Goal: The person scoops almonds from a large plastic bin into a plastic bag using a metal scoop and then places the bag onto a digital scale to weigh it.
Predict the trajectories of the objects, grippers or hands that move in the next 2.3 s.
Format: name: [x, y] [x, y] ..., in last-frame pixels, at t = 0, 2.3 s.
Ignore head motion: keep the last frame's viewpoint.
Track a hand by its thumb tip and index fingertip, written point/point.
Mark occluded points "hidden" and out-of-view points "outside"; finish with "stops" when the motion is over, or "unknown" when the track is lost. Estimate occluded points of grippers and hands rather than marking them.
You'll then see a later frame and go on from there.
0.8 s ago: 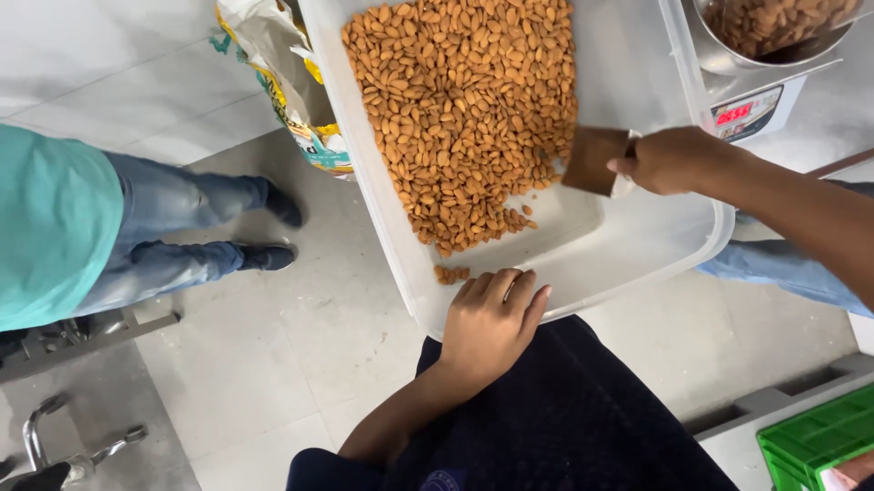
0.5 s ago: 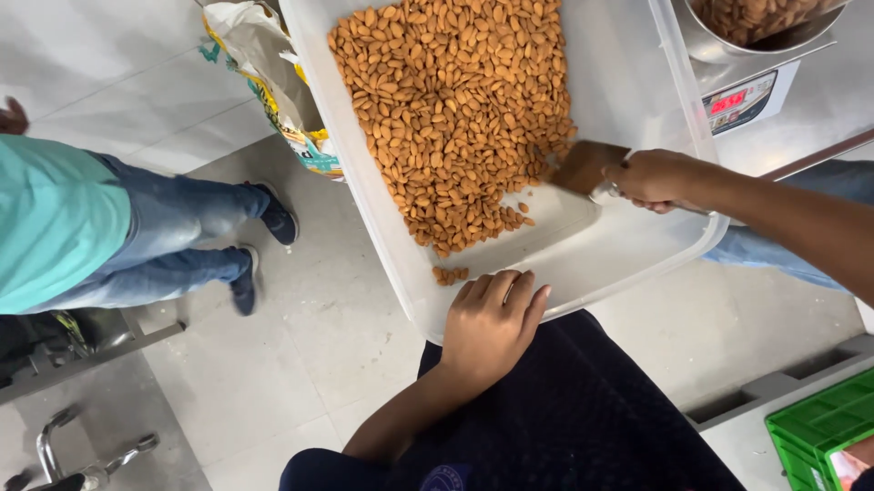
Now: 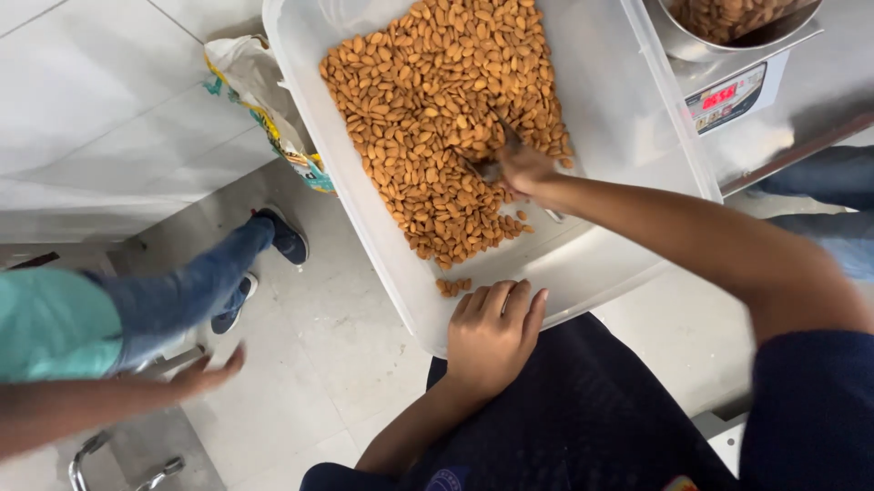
metal scoop: [488, 150] [603, 139]
left hand: [544, 298]/[527, 287] [526, 278]/[514, 254]
right hand: [500, 147]/[499, 153] [615, 201]/[645, 165]

